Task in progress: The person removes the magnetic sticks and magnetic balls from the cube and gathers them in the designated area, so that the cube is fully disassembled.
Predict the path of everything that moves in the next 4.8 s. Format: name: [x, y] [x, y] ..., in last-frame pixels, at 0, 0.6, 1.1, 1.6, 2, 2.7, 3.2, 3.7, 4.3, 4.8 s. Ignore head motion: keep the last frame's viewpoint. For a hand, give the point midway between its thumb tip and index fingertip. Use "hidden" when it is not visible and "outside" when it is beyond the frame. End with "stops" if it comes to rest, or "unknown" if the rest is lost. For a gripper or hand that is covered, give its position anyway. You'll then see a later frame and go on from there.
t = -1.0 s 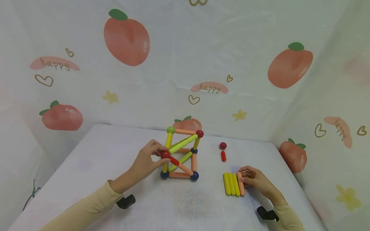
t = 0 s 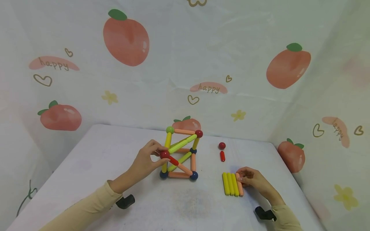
long lime magnetic stick: [178, 146] [178, 146] [178, 146] [178, 146] [178, 146] [176, 148] [176, 148] [177, 141] [183, 137] [206, 147]
right hand: [236, 178] [236, 178] [235, 178] [233, 166] [191, 148] [169, 153] [170, 151] [172, 142] [179, 131] [205, 139]

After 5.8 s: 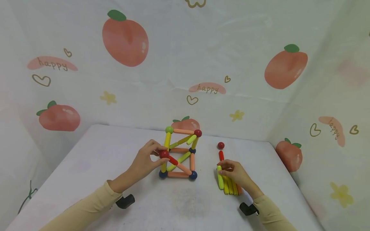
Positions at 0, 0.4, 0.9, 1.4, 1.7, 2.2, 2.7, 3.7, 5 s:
short lime magnetic stick: [191, 140] [191, 140] [191, 140] [191, 140] [191, 140] [192, 140] [193, 143] [195, 144] [223, 145]
right hand: [217, 170] [217, 173] [217, 174] [216, 170] [204, 147] [189, 140] [190, 141] [192, 143] [221, 142]

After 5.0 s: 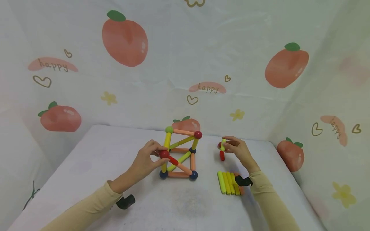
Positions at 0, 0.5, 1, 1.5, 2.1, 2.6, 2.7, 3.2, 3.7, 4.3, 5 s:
short lime magnetic stick: [223, 145] [227, 151] [226, 155] stops
short red magnetic stick: [173, 161] [173, 161] [173, 161] [173, 161] [173, 161] [173, 161] [173, 161] [173, 161] [172, 159] [171, 158] [175, 153]
right hand: [222, 142] [226, 148] [225, 153] [224, 153] [223, 154] [223, 153] [224, 152] [194, 155] [168, 159] [166, 160] [171, 154]

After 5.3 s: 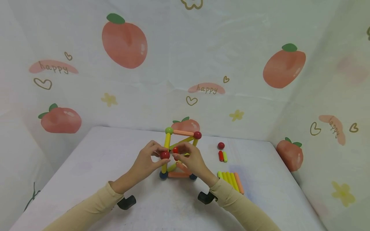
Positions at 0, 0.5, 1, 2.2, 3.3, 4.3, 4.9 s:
short red magnetic stick: [176, 151] [191, 153] [212, 151] [229, 155] stops
right hand: [172, 152] [186, 150] [209, 148] [228, 152] [226, 153] [182, 170] [180, 171]

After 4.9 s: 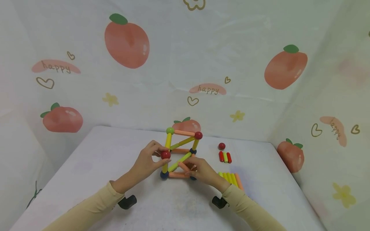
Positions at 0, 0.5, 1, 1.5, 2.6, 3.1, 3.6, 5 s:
long pink magnetic stick: [185, 168] [189, 164] [211, 162] [243, 168] [244, 184] stops
left hand: [167, 157] [167, 157] [167, 157] [167, 157] [167, 157] [167, 157] [167, 154] [167, 131]
right hand: [181, 171] [185, 164] [210, 157] [241, 161] [240, 177] [239, 178] [227, 164] [163, 158]

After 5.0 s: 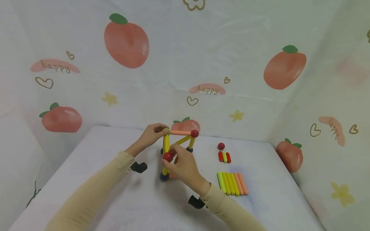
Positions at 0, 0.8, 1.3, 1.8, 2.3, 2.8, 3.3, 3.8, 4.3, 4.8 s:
magnetic stick and ball cube: [177, 155] [171, 159] stops
red magnetic ball: [168, 157] [188, 156] [189, 157] [189, 156] [190, 155] [189, 155] [190, 154] [191, 156] [193, 152] [223, 135]
left hand: [167, 131] [153, 152] stops
right hand: [163, 158] [183, 159] [184, 159] [185, 156] [187, 155] [188, 153] [184, 154] [183, 156] [190, 149] [220, 133]

